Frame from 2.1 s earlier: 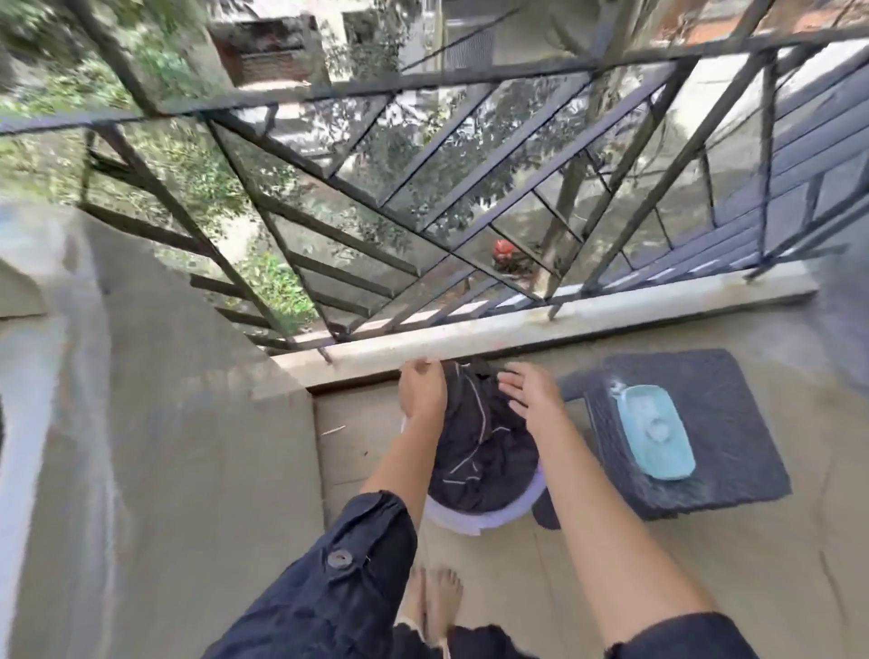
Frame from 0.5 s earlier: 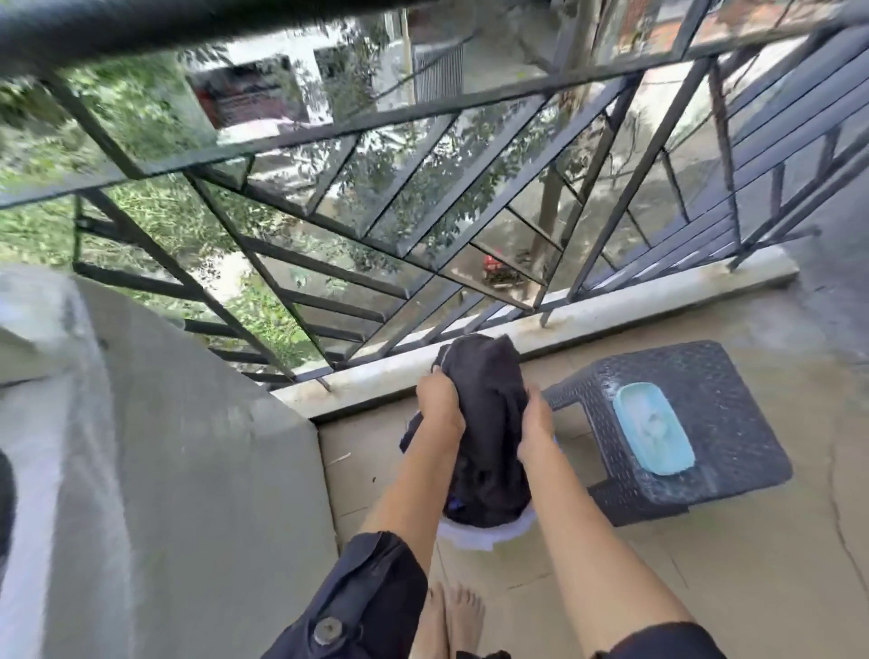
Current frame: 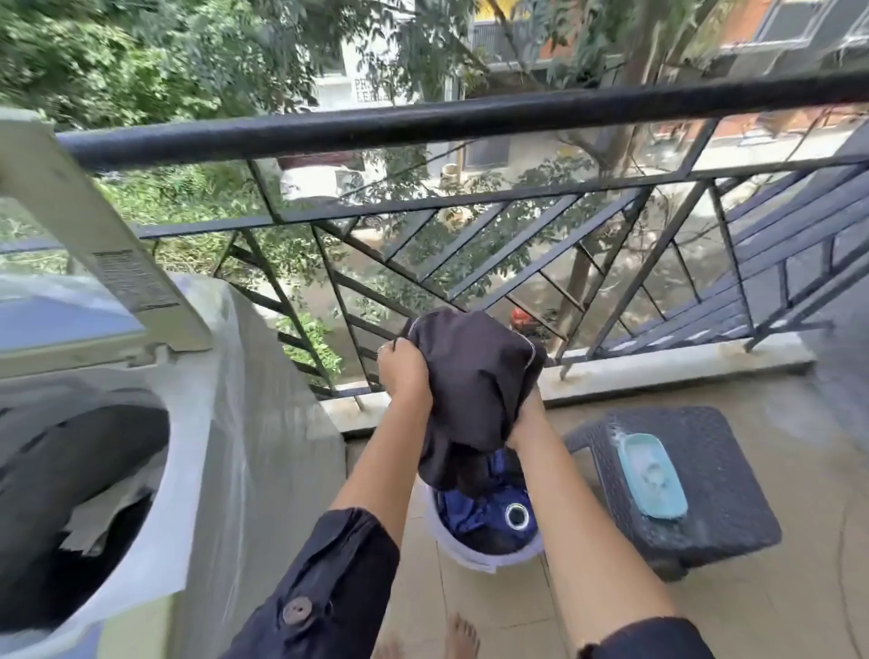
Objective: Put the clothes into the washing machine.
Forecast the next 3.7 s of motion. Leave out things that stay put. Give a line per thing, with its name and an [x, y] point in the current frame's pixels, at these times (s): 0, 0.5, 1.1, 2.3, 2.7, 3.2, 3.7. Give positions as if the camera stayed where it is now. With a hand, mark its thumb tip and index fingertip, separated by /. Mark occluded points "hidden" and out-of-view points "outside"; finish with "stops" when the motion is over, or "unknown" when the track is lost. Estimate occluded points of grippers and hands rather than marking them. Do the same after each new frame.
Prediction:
black garment with white piping: [472, 387] [297, 340] [110, 390] [104, 534] [104, 534] [104, 534] hidden
left hand: [404, 349]/[411, 351] [192, 311]/[216, 333] outside [59, 385]/[69, 378] [303, 382]/[305, 371] [441, 426]/[444, 423] [453, 451]/[459, 457]

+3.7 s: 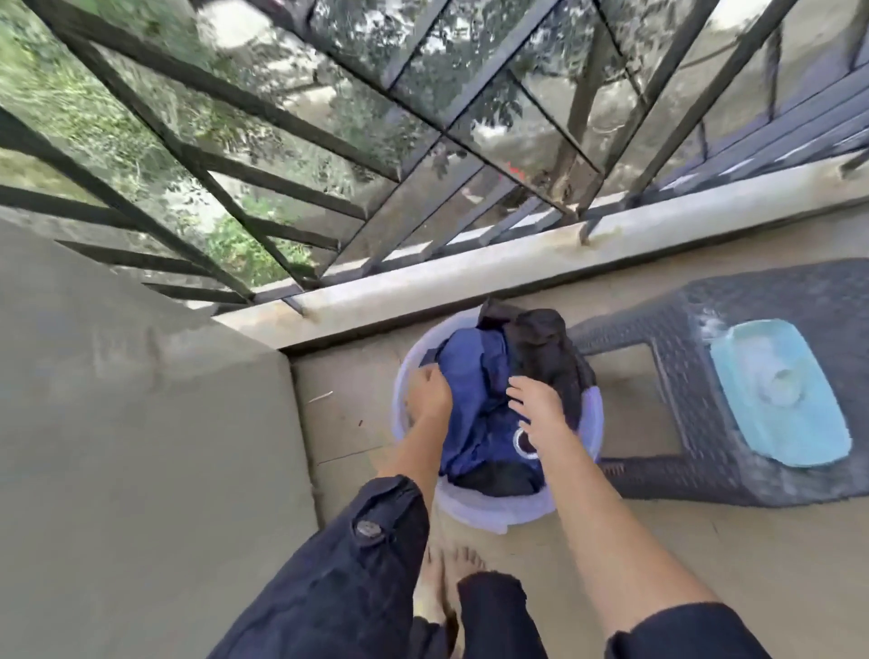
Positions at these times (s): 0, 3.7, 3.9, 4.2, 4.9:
blue cloth with metal eyelets: [478, 405] hidden outside outside outside

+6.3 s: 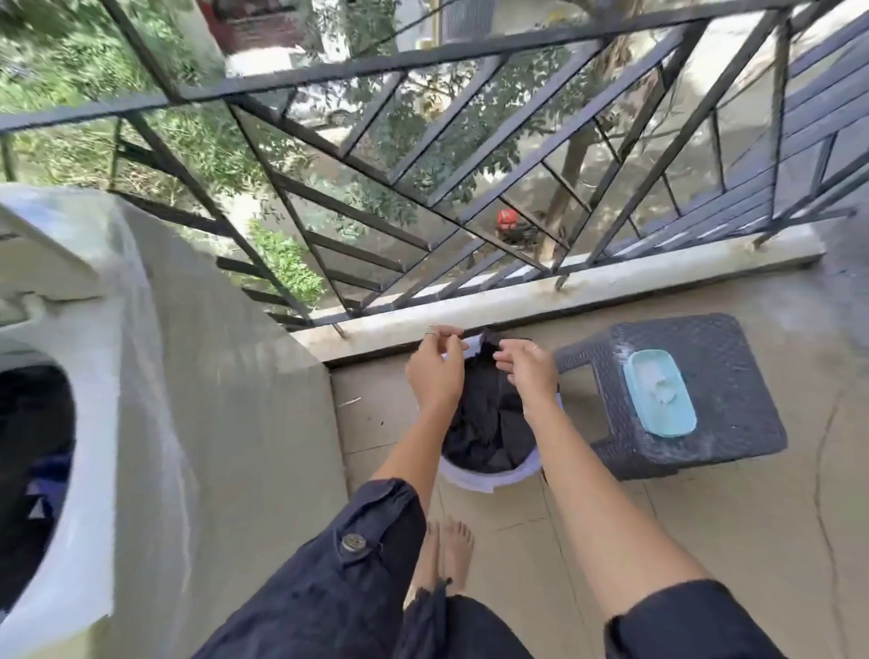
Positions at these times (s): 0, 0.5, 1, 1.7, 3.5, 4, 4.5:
dark charcoal shirt: [489, 414] [489, 414] [489, 402] [497, 374] outside outside outside
left hand: [448, 342]/[463, 335] [453, 377]/[441, 378] [468, 409]/[448, 408] [495, 353]/[478, 351] outside unknown
right hand: [505, 345]/[495, 346] [502, 381]/[518, 363] [466, 429]/[492, 413] [511, 362]/[492, 361] unknown

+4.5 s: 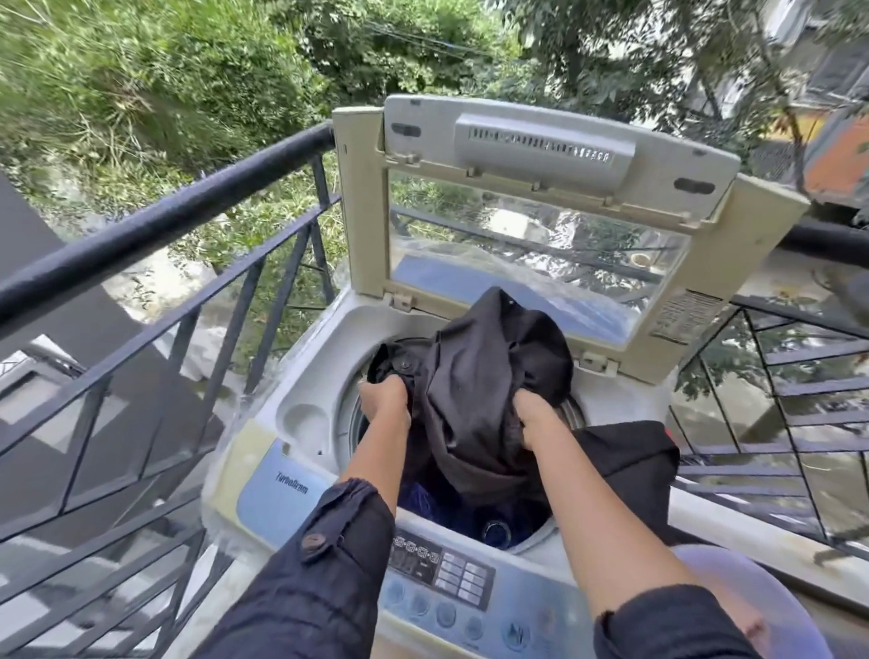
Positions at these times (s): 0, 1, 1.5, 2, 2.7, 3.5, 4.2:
dark charcoal shirt: [482, 394] [462, 421] [452, 413] [443, 406] [417, 444] stops
left hand: [393, 383]/[378, 378] [396, 410]/[384, 395] unknown
right hand: [496, 386]/[480, 396] [521, 411]/[517, 407] unknown

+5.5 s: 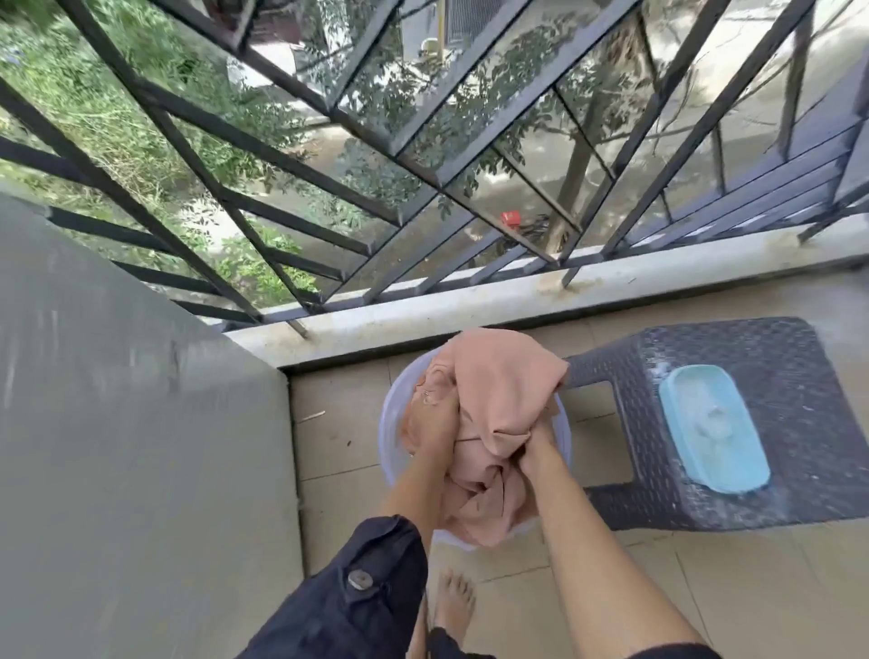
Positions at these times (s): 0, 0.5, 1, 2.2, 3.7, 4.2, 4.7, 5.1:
pink cloth: [486, 428] [513, 408] outside outside outside stops
left hand: [458, 374]/[462, 384] [445, 293]/[454, 307] unknown
right hand: [526, 388]/[500, 392] [611, 308]/[559, 332] unknown

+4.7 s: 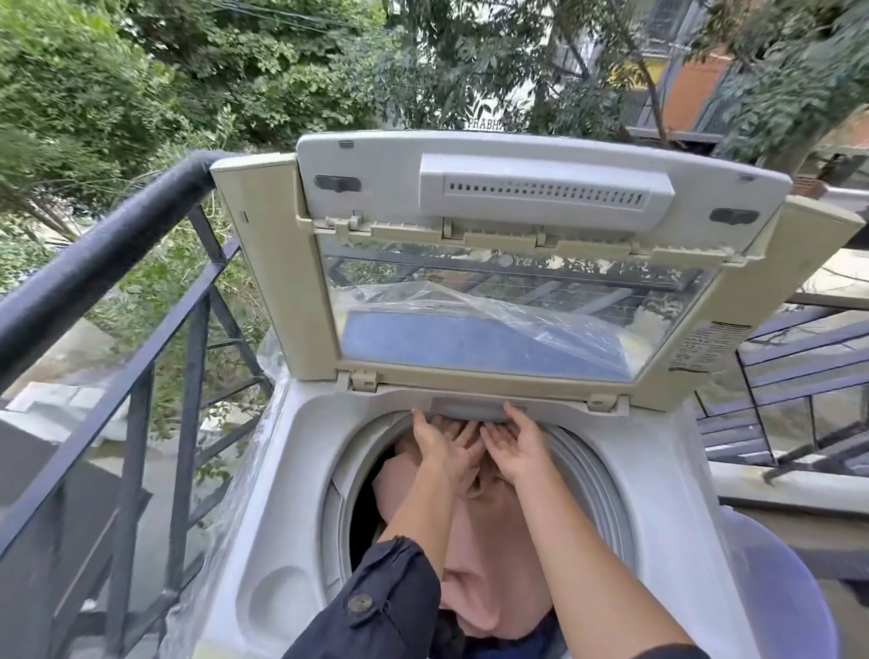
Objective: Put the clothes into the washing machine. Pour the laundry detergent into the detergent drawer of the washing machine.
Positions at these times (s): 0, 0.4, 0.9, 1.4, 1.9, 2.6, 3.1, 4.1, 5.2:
grey detergent drawer: [468, 409] [478, 421] [479, 428] [479, 426] [476, 423] [476, 423] [476, 423] hidden hidden
left hand: [425, 403]/[447, 406] [454, 413]/[462, 424] [454, 434]/[459, 443] [445, 436]/[461, 441] [480, 470]/[490, 455] [798, 584]/[820, 594] outside outside outside
right hand: [497, 403]/[495, 408] [499, 419]/[494, 426] [501, 439]/[499, 437] [509, 437]/[502, 440] [562, 468]/[545, 460] outside/[847, 594] outside outside outside

